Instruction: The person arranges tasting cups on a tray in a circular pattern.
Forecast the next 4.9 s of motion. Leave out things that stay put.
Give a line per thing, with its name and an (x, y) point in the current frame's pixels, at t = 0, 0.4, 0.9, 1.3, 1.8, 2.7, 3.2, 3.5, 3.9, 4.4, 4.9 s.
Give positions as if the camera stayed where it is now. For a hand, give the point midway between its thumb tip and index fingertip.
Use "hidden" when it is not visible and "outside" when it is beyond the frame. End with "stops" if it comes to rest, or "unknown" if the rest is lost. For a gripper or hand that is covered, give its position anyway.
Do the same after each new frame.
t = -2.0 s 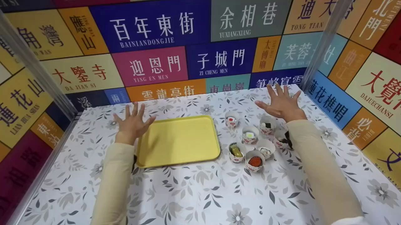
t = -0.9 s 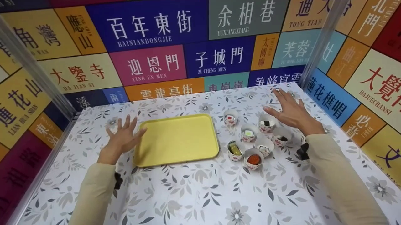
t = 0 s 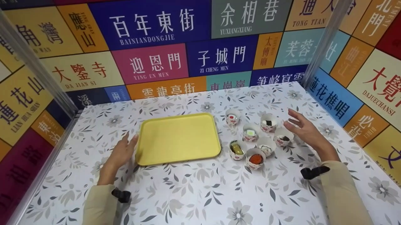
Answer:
floral paper cup with dark-topped sushi: (283, 137) (283, 137) (283, 137) (283, 137) (283, 136) (284, 130) (277, 126) (270, 121) (261, 114) (243, 108) (227, 109)
left hand: (136, 131) (141, 137) (144, 142) stops
right hand: (290, 114) (285, 124) (283, 129) (284, 129) (281, 131) (282, 126) (277, 118) (271, 115) (261, 108) (244, 103) (229, 104)

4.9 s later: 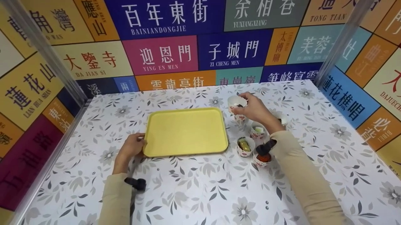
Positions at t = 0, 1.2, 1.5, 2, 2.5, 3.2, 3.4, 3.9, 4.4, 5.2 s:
floral paper cup with dark-topped sushi: (237, 104) (203, 112) (199, 113) (194, 113) (188, 113) stops
right hand: (239, 100) (204, 108) (202, 108) (198, 107) (192, 108) (192, 106) (194, 104) (203, 97) (219, 93) (254, 90)

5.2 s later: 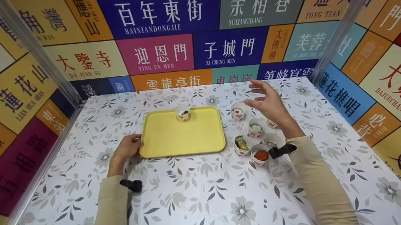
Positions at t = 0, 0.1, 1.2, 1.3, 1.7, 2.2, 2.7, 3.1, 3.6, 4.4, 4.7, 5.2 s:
floral paper cup with seaweed rice ball: (273, 122) (273, 122) (273, 122) (273, 122) (273, 122) (275, 118) (275, 118) (275, 118) (276, 116) (269, 111) (265, 111) (255, 115)
right hand: (251, 89) (254, 90) (278, 104) (278, 104) (278, 109) (277, 111) (277, 113) (278, 113) (277, 109) (268, 105) (265, 105) (255, 109)

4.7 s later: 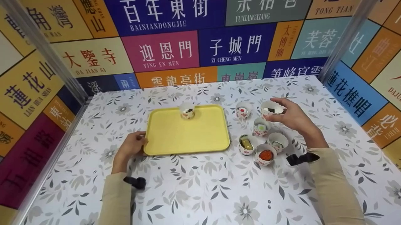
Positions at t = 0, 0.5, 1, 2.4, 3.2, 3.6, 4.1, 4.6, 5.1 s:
floral paper cup with seaweed rice ball: (271, 111) (261, 114) (248, 115) (215, 107) (206, 110) (204, 111) stops
right hand: (271, 104) (261, 108) (249, 109) (218, 103) (209, 105) (208, 107) stops

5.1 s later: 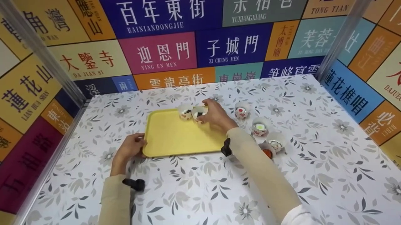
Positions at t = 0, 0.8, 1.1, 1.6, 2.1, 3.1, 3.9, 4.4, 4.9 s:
right hand: (204, 107) (214, 108) (223, 108) (242, 109) (254, 113) (275, 125) (278, 134) (279, 137) (277, 138)

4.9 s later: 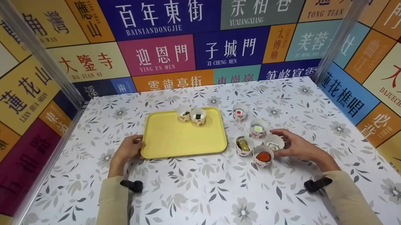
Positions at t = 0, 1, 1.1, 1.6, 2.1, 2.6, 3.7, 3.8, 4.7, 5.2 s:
floral paper cup with white sushi roll: (274, 144) (277, 134) (276, 132) (268, 125) (255, 117) (237, 118) (214, 117) (212, 117) (206, 121) (206, 124)
right hand: (275, 139) (277, 129) (277, 126) (269, 120) (256, 112) (239, 113) (216, 113) (215, 113) (210, 117) (210, 121)

